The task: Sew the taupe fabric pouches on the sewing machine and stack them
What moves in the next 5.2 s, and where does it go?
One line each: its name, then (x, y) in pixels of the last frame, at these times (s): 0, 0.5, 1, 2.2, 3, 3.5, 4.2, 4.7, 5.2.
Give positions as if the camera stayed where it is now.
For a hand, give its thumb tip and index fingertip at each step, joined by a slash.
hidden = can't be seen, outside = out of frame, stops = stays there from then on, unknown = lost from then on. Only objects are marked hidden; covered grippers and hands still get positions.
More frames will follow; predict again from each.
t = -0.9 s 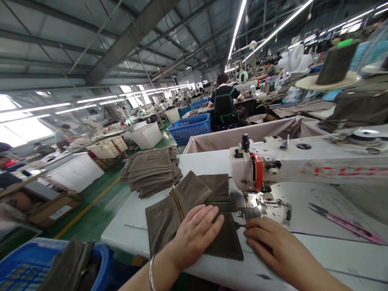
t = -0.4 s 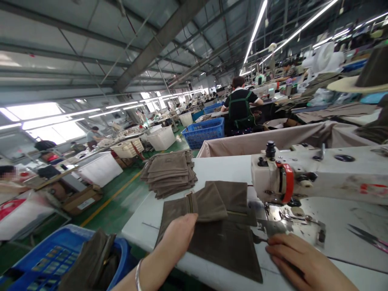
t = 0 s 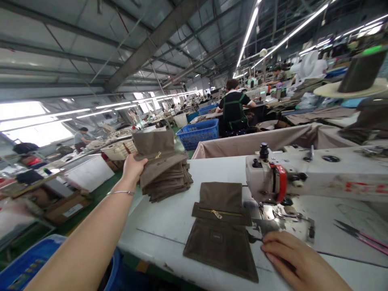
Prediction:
taupe zippered fabric pouch panel: (174, 191) (160, 168) stops
taupe zippered fabric pouch: (221, 229) (223, 241) (254, 278) (271, 290) (235, 219) (236, 218) (237, 217) stops
right hand: (271, 258)/(263, 255) (265, 265)/(261, 257) (288, 266)/(280, 273) (288, 272)/(300, 288) (260, 228)/(254, 230) (275, 238)/(263, 232) (276, 234)/(266, 237) (275, 236)/(267, 238) (296, 224)/(289, 218)

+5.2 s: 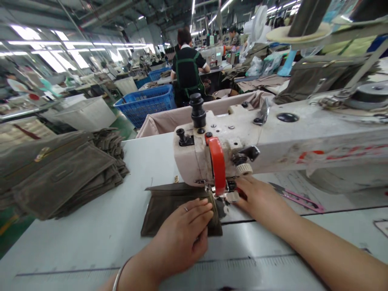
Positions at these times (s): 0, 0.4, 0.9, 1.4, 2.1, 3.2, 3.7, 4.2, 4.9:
taupe zippered fabric pouch: (181, 210) (180, 209) (177, 196) (178, 196) (177, 187) (174, 178) (184, 244) (193, 246) (193, 232)
left hand: (206, 232)/(217, 215) (209, 224)/(221, 212) (211, 213)/(218, 203) (207, 218)/(215, 215) (209, 208)/(213, 209) (203, 190)/(208, 190) (198, 210)/(214, 206) (205, 217)/(215, 203) (166, 228)/(186, 252)
right hand: (239, 196)/(233, 192) (228, 244)/(217, 242) (225, 232)/(212, 227) (229, 228)/(218, 225) (228, 219)/(214, 211) (226, 215)/(213, 204) (224, 223)/(207, 207) (230, 224)/(215, 215) (220, 226)/(215, 224)

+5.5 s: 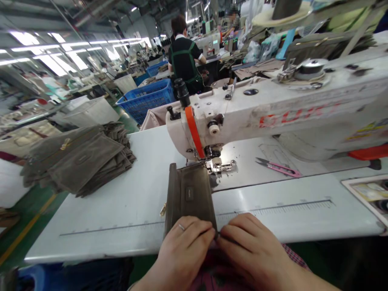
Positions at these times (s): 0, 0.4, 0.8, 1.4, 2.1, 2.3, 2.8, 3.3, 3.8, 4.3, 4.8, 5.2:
taupe zippered fabric pouch: (190, 202) (191, 202) (190, 200) (189, 183) (185, 163) (183, 157) (181, 153) (185, 194) (182, 197) (182, 190) (180, 176) (180, 173)
left hand: (207, 240)/(218, 233) (209, 241)/(220, 235) (211, 240)/(215, 236) (205, 216)/(214, 212) (204, 185)/(208, 182) (204, 177)/(208, 176) (200, 169)/(205, 169) (205, 198)/(205, 182) (207, 214)/(212, 194) (207, 209)/(214, 191) (203, 188)/(210, 176) (199, 186)/(206, 175)
right hand: (226, 247)/(220, 249) (230, 248)/(220, 249) (223, 242)/(216, 238) (220, 214)/(211, 210) (217, 187)/(208, 183) (217, 183)/(207, 176) (216, 180)/(209, 175) (219, 181)/(209, 179) (222, 188)/(211, 188) (222, 188)/(210, 187) (222, 182)/(209, 176) (223, 174)/(218, 172)

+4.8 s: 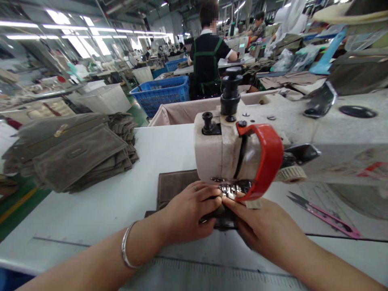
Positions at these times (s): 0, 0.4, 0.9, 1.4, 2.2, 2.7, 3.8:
taupe zippered fabric pouch: (187, 194) (188, 190) (188, 185) (187, 187) (186, 178) stops
left hand: (215, 218)/(226, 205) (210, 214)/(220, 201) (212, 212)/(221, 206) (218, 213)/(226, 211) (218, 196)/(222, 197) stops
right hand: (241, 216)/(224, 202) (243, 206)/(236, 201) (242, 204)/(247, 212) (233, 216)/(223, 212) (234, 201)/(222, 196) (233, 200)/(224, 200) (230, 200)/(224, 200)

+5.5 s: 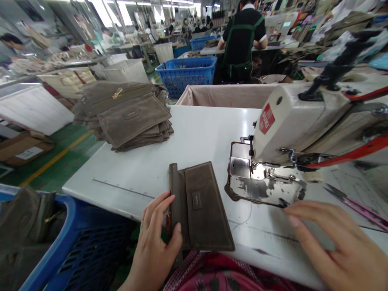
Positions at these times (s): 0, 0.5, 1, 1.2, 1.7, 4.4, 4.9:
taupe zippered fabric pouch: (200, 209) (179, 207) (177, 206) (174, 208) (173, 206) hidden hidden
pink thread snips: (359, 208) (359, 208) (356, 207) (377, 208) (286, 202) hidden hidden
left hand: (174, 221)/(174, 199) (159, 221)/(157, 199) (159, 221)/(157, 198) (156, 223)/(153, 200) (155, 224)/(153, 201) unknown
right hand: (296, 226)/(289, 214) (320, 220)/(312, 195) (376, 235)/(367, 214) (373, 216)/(377, 207) (293, 215)/(281, 198) unknown

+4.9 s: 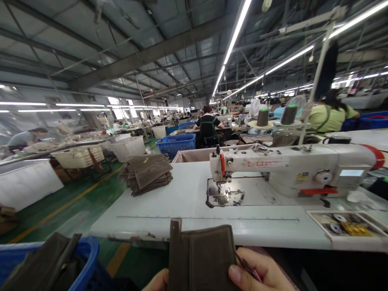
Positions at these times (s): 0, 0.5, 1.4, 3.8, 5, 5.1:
taupe zippered fabric pouch: hidden (199, 256) (198, 240) (204, 222) hidden hidden
pink thread snips: hidden (253, 252) (256, 246) (238, 214) hidden hidden

